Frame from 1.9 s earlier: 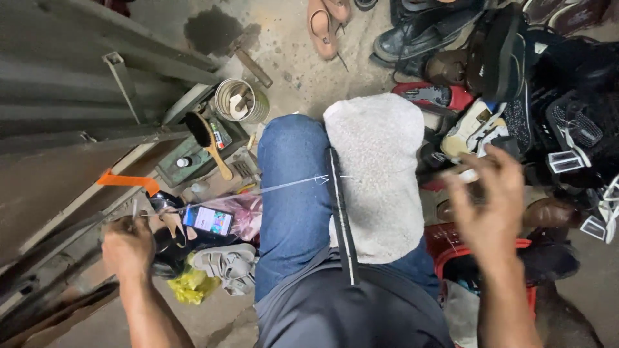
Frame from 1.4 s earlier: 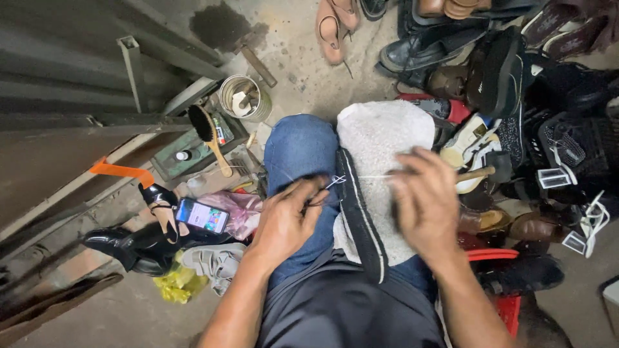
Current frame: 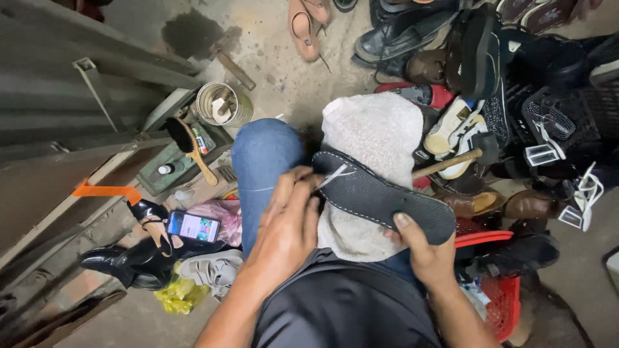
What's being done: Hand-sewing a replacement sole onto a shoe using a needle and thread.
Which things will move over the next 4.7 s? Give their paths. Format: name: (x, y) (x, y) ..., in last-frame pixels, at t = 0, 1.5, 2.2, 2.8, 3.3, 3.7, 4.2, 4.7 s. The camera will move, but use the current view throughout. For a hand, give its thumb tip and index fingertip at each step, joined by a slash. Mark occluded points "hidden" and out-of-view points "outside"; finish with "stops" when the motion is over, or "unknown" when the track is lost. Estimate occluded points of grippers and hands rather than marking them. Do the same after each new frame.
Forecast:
black sandal sole with white stitching: (381, 198) (349, 206) (319, 203) (319, 203) (319, 203) (331, 202) (351, 200) (324, 208)
sewing awl needle: (327, 180) (327, 178) (309, 167) (284, 181) (264, 195) (290, 213) (308, 188) (242, 207)
white thread: (331, 175) (331, 175) (328, 173) (324, 174) (294, 175) (314, 180) (316, 179) (292, 188)
left hand: (313, 200)/(323, 180) (309, 191)/(331, 180) (306, 173)/(302, 170) (309, 195)/(279, 186) (276, 196)/(258, 214) (310, 207)/(298, 220) (305, 184)/(292, 194) (239, 234)/(242, 237)
right hand: (399, 216)/(399, 223) (343, 238)/(360, 199) (351, 206)/(345, 206) (346, 190)/(337, 150) (386, 243)/(389, 253) (318, 274)/(345, 172) (367, 256)/(421, 248) (381, 238)/(385, 229)

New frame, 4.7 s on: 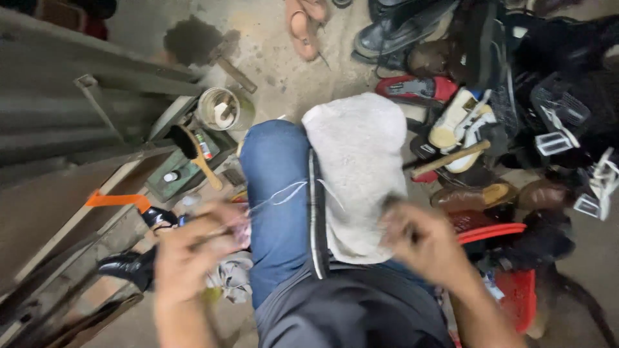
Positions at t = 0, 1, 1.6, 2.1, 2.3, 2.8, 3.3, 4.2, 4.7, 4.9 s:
black sandal sole with white stitching: (317, 213) (317, 213) (338, 208) (373, 192) (373, 190) (373, 191) (341, 208) (324, 212) stops
sewing awl needle: (240, 215) (298, 196) (317, 213) (339, 185) (342, 184) (343, 184) (321, 185) (308, 185) stops
white thread: (289, 192) (308, 185) (337, 210) (308, 179) (308, 179) (308, 179) (308, 179) (332, 193) (329, 176) (328, 179)
left hand: (237, 241)/(241, 244) (299, 204)/(303, 188) (314, 199)/(319, 188) (324, 214)/(331, 185) (330, 213)/(342, 189) (326, 213)/(341, 187) (307, 201)/(326, 185) (301, 191)/(301, 188) stops
right hand: (380, 239)/(384, 230) (422, 224)/(410, 205) (355, 276)/(354, 221) (401, 205)/(400, 234) (401, 202)/(397, 233) (401, 208)/(410, 237) (341, 240)/(353, 206) (366, 219)/(356, 219) (334, 187)/(340, 157) (346, 209)/(340, 204)

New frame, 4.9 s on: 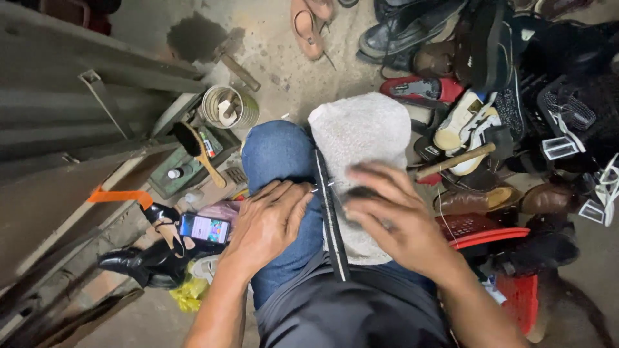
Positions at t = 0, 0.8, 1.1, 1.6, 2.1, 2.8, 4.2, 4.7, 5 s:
black sandal sole with white stitching: (330, 215) (330, 215) (330, 215) (345, 213) (347, 214) (323, 223) (349, 224) (375, 204) (374, 202)
sewing awl needle: (314, 190) (257, 212) (271, 217) (302, 258) (310, 203) (145, 226) (314, 234) (313, 196) (351, 194)
white thread: (334, 184) (294, 201) (292, 196) (317, 216) (319, 206) (300, 194) (341, 221) (335, 195) (335, 195)
left hand: (309, 197)/(308, 192) (282, 221)/(254, 226) (288, 215)/(277, 232) (324, 248)/(311, 263) (321, 200)/(322, 201) (149, 233)/(144, 231) (320, 230)/(332, 211) (303, 231)/(308, 201) (335, 222)/(345, 198)
right hand: (352, 215)/(346, 209) (355, 219)/(373, 234) (391, 294)/(394, 296) (353, 281)/(358, 209) (356, 284)/(396, 264) (365, 208)/(378, 176) (342, 299)/(368, 211) (412, 216)/(397, 196) (412, 216)/(399, 197)

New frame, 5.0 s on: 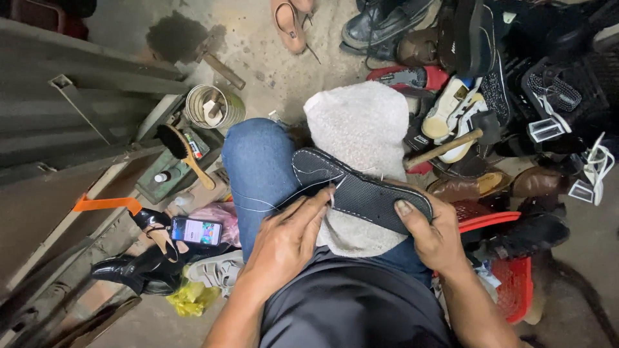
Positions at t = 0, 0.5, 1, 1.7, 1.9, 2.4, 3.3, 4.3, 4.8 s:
black sandal sole with white stitching: (362, 193) (361, 193) (338, 204) (315, 209) (315, 209) (315, 209) (315, 209) (320, 211) (324, 210)
sewing awl needle: (337, 186) (337, 187) (320, 188) (299, 189) (297, 189) (298, 189) (294, 192) (297, 196) (306, 192)
white thread: (305, 189) (305, 189) (305, 189) (325, 169) (314, 186) (312, 183) (317, 187) (332, 188) (332, 188)
left hand: (322, 214)/(331, 190) (317, 213)/(333, 189) (298, 210)/(318, 192) (286, 197)/(293, 193) (283, 197)/(291, 190) (305, 202)/(291, 191) (299, 200)/(291, 196) (306, 201)/(275, 215) (293, 197)/(297, 197)
right hand: (400, 205)/(387, 187) (399, 205)/(385, 187) (346, 237)/(352, 201) (344, 186)/(350, 161) (331, 207)/(335, 201) (337, 210)/(322, 179) (382, 219)/(366, 225) (310, 269)/(328, 212) (318, 258)/(332, 209)

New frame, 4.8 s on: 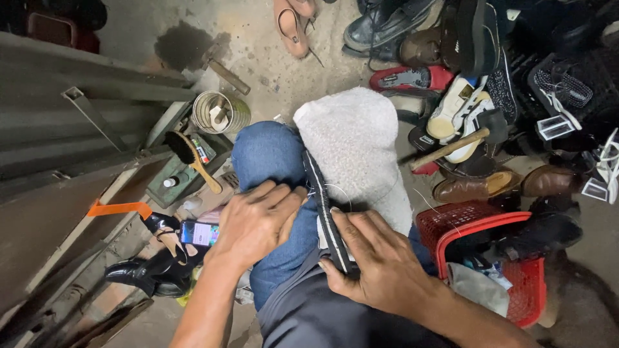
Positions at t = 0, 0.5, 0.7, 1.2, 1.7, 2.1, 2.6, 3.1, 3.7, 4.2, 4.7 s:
black sandal sole with white stitching: (326, 213) (313, 211) (313, 211) (316, 213) (314, 215) (314, 215) (338, 207) (344, 203) (322, 217) (322, 217) (331, 213)
sewing awl needle: (309, 194) (299, 191) (301, 189) (300, 193) (250, 207) (253, 213) (300, 208) (278, 228) (130, 234) (285, 221) (294, 228)
white thread: (337, 189) (334, 178) (321, 180) (319, 189) (280, 199) (282, 201) (292, 204) (303, 198) (307, 201) (292, 204) (312, 208)
left hand: (296, 200)/(300, 200) (291, 193)/(293, 189) (295, 193)/(296, 188) (305, 202)/(300, 196) (270, 221)/(245, 223) (270, 213)/(267, 200) (300, 220)/(292, 238) (301, 231)/(292, 236) (135, 232)/(125, 224) (294, 219)/(300, 208) (308, 219)/(316, 207)
right hand: (320, 260)/(334, 212) (379, 178)/(386, 164) (331, 192)/(332, 172) (332, 196)/(318, 183) (346, 224)/(335, 216) (317, 306)/(313, 223) (346, 245)/(352, 210) (356, 242)/(364, 213) (443, 161)/(455, 180) (335, 224)/(332, 218) (351, 291)/(347, 209)

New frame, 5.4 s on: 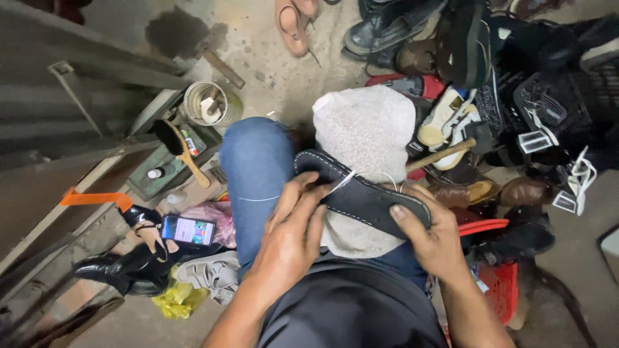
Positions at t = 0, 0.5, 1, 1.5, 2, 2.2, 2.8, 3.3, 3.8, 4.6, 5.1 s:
black sandal sole with white stitching: (363, 196) (365, 195) (357, 196) (335, 203) (322, 208) (322, 208) (332, 208) (330, 207) (329, 207) (316, 204) (316, 204)
sewing awl needle: (337, 186) (356, 186) (339, 191) (320, 187) (312, 192) (311, 193) (311, 198) (309, 200) (311, 200) (306, 189) (301, 186)
white thread: (334, 184) (334, 184) (334, 184) (334, 184) (331, 176) (335, 191) (334, 188) (334, 188) (334, 188) (330, 188) (317, 178)
left hand: (321, 208)/(329, 189) (337, 216)/(349, 191) (308, 223)/(330, 194) (296, 208)/(319, 192) (305, 203)/(304, 198) (308, 202)/(304, 196) (322, 207)/(290, 218) (319, 205)/(285, 219) (312, 204)/(288, 215) (298, 196)/(296, 191) (297, 190)/(295, 184)
right hand: (394, 209)/(387, 189) (411, 201)/(405, 215) (382, 223)/(385, 198) (319, 261)/(347, 212) (340, 191)/(343, 163) (355, 218)/(342, 215) (324, 253)/(337, 200) (331, 247)/(335, 200) (332, 246)/(333, 200) (342, 283)/(336, 209) (328, 180)/(328, 179)

